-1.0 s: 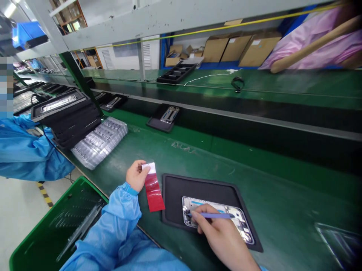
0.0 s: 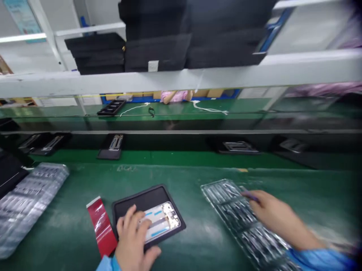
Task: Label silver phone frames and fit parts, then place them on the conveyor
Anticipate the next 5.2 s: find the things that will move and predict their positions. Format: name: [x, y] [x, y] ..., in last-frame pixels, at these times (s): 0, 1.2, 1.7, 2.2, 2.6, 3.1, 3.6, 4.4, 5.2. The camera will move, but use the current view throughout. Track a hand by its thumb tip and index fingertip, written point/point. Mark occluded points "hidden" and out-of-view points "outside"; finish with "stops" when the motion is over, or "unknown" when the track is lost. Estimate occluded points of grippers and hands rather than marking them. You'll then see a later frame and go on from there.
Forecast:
purple pry tool: hidden [233, 178] [180, 226] [184, 251] [178, 235] [178, 231] [179, 227] [176, 235] [201, 209]
black foam tray: [147, 215] [167, 221] stops
silver phone frame: [157, 223] [178, 233] [168, 230] [168, 230] [170, 233] [171, 232] [171, 232] [170, 233] [175, 233]
left hand: [147, 243]/[148, 221] [167, 245]/[174, 236] [174, 232]/[172, 227] [166, 239]/[167, 230] [161, 228]/[162, 212] [162, 227]/[162, 212] [162, 228]/[162, 215] [161, 227]/[162, 216] [162, 228]/[162, 219]

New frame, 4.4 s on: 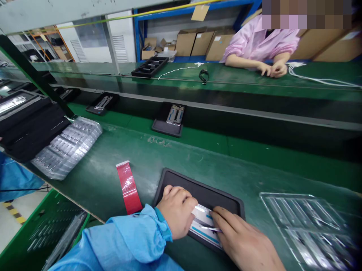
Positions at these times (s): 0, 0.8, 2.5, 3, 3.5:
purple pry tool: [210, 229] [275, 227] [257, 240] [210, 214] [264, 130]
red label strip: [129, 187] [129, 187] [129, 187] [132, 194] [131, 183]
black foam tray: [200, 208] [200, 208] [200, 208] [204, 184] [322, 145]
silver phone frame: [204, 224] [213, 229] [213, 229] [216, 193] [330, 144]
left hand: [195, 215]/[198, 204] [195, 216]/[196, 207] [193, 215]/[197, 211] [134, 180]/[136, 179] [118, 165]/[117, 160]
right hand: [220, 224]/[210, 213] [260, 221]/[243, 212] [234, 230]/[230, 225] [235, 200]/[223, 193] [259, 129]/[258, 128]

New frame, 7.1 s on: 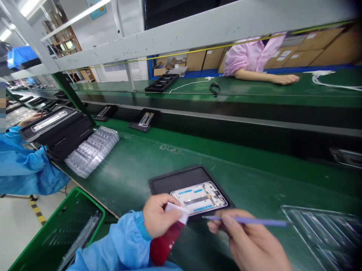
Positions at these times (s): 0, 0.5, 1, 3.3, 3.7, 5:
purple pry tool: [249, 221] [240, 216] [210, 196] outside outside [247, 254]
red label strip: [169, 235] [165, 195] [156, 187] [148, 175] stops
silver phone frame: [199, 199] [199, 199] [199, 199] [236, 233] [244, 240] [227, 221]
left hand: [179, 212]/[178, 207] [170, 171]/[168, 169] [160, 165]/[157, 164] [201, 221]/[210, 215] [214, 230]/[221, 223] [238, 228]/[229, 218]
right hand: [222, 212]/[217, 213] [218, 208]/[216, 211] [194, 193]/[194, 200] outside outside [259, 247]/[234, 228]

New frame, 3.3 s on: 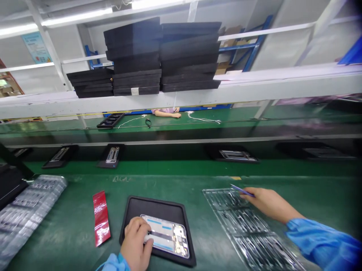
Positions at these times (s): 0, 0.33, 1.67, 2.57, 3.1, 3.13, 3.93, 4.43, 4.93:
purple pry tool: [243, 191] [240, 182] [175, 251] [166, 226] [167, 232] [167, 232] [169, 217] [163, 214] [187, 214]
silver phone frame: [164, 236] [166, 238] [160, 229] [163, 233] [163, 234] [163, 234] [167, 237] stops
left hand: [150, 243]/[154, 232] [157, 245]/[159, 234] [165, 230]/[162, 225] [157, 227]/[157, 218] stops
right hand: [242, 191]/[242, 195] [226, 186]/[227, 190] [180, 240]/[166, 233] [172, 222]/[167, 220] [174, 228]/[168, 224] [174, 228]/[168, 224] [167, 218]/[165, 216] [168, 215]/[165, 218] [179, 212]/[177, 212]

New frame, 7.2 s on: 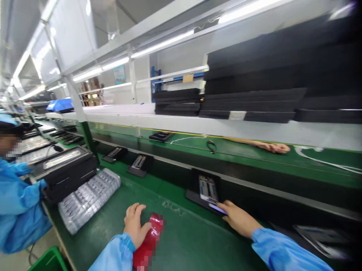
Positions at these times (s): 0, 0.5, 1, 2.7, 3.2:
purple pry tool: [217, 209] [221, 251] outside hidden outside
red label strip: [149, 241] [144, 253] outside outside outside
black foam tray: [205, 192] [203, 226] outside stops
silver phone frame: [208, 188] [208, 226] outside stops
left hand: [148, 224]/[147, 206] [146, 224]/[153, 224] outside outside [157, 243]/[155, 246]

